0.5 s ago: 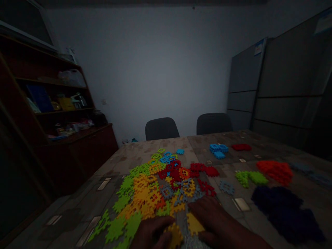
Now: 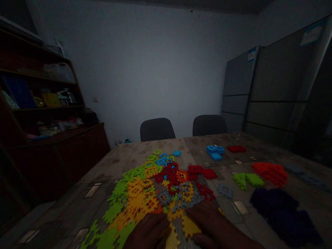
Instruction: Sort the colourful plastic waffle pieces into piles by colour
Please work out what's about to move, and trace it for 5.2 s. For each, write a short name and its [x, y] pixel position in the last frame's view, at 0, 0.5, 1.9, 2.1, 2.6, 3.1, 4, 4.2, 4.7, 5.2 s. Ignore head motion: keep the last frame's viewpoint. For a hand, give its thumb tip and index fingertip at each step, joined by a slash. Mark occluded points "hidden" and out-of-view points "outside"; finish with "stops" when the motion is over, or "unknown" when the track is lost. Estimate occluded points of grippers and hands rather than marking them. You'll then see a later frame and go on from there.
solid yellow waffle piece: hidden [173, 245] outside outside outside stops
solid yellow waffle piece: [190, 226] [192, 229] [194, 235] [193, 233] [188, 228] [184, 234] [186, 235] [187, 236] outside outside
right hand: [193, 242]/[183, 217] outside/[184, 216] outside/[186, 211] [203, 248]/[186, 209] [196, 247]/[184, 208] outside/[180, 212] outside/[182, 214] outside/[183, 214] outside/[174, 224] [208, 204]/[197, 191]

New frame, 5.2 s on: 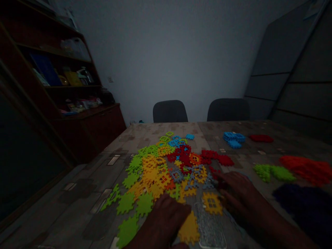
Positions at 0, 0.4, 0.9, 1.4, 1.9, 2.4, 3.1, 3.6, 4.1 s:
solid yellow waffle piece: [189, 225] [176, 194] [188, 227] stops
yellow window waffle piece: [212, 203] [208, 202] [212, 199] [213, 214] [213, 214] [213, 214] [213, 214] [209, 212] [209, 218]
yellow open-frame waffle piece: [235, 202] [235, 202] [235, 202] [235, 202] [227, 201] [232, 207] [231, 206] [227, 238] [227, 238]
left hand: outside/[193, 213] [171, 207]/[173, 182] outside/[194, 212] outside/[193, 213] outside/[192, 211] [189, 247]/[191, 213] outside/[192, 214] stops
right hand: [222, 189]/[212, 175] [214, 208]/[204, 193] [214, 195]/[205, 194] [224, 185]/[216, 185] [234, 210]/[218, 191] [233, 203]/[235, 206] [230, 198]/[233, 200] [222, 210]/[219, 217] [217, 222]/[200, 212]

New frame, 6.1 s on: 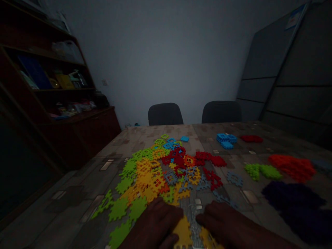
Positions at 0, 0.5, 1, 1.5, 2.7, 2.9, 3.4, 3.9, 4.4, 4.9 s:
yellow window waffle piece: [207, 236] [202, 222] stops
yellow lattice waffle piece: [181, 193] [181, 193] [181, 193] [179, 201] [184, 231] [184, 231] [182, 229] [206, 198] [209, 203] [205, 208]
left hand: [172, 234]/[183, 219] [164, 208]/[171, 206] [162, 211]/[167, 210] [165, 210]/[168, 208] [183, 246]/[185, 209] [184, 241]/[185, 204] outside/[179, 195] [174, 233]/[177, 201] outside/[189, 215] outside/[191, 218]
right hand: [215, 244]/[200, 225] [208, 219]/[197, 198] [209, 215]/[198, 199] [207, 214]/[195, 200] [199, 239]/[183, 202] [197, 237]/[184, 200] [200, 228]/[187, 215] [217, 196]/[211, 200] [214, 210]/[210, 211] [220, 213]/[196, 196]

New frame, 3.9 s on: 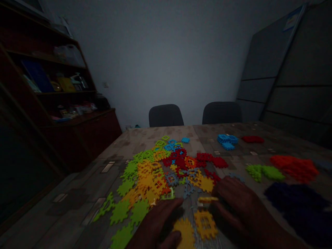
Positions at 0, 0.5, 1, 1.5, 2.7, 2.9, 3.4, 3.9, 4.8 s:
yellow lattice waffle piece: [208, 200] [211, 205] [207, 210] [211, 206] [205, 222] stops
solid yellow waffle piece: [206, 184] [206, 184] [206, 184] [206, 184] [206, 184] [206, 186] [208, 183] [218, 197] [216, 197]
left hand: [177, 236]/[179, 203] outside/[191, 217] outside/[193, 221] outside/[192, 219] outside/[190, 217] [187, 248]/[189, 214] outside/[190, 217] outside/[189, 219] outside/[185, 214]
right hand: [219, 197]/[213, 202] [216, 212]/[212, 213] [222, 215]/[198, 198] [219, 222]/[201, 189] [213, 242]/[195, 198] [215, 197]/[203, 177] [210, 186]/[206, 188] [218, 187]/[214, 190] [225, 205]/[205, 182]

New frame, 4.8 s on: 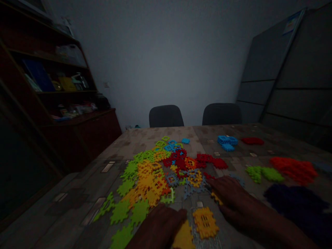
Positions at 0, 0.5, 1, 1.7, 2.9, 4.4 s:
solid yellow waffle piece: [216, 198] [214, 199] [200, 218] hidden [203, 226] [203, 226]
yellow lattice waffle piece: hidden hidden hidden hidden [159, 193] [187, 217]
left hand: outside/[186, 214] [173, 233]/[182, 211] [168, 210]/[175, 202] [154, 194]/[162, 189] [158, 197]/[159, 189] [179, 233]/[184, 227]
right hand: [225, 206]/[205, 183] [220, 205]/[203, 182] [203, 232]/[190, 190] outside/[163, 208] [198, 206]/[183, 193] [197, 236]/[175, 195]

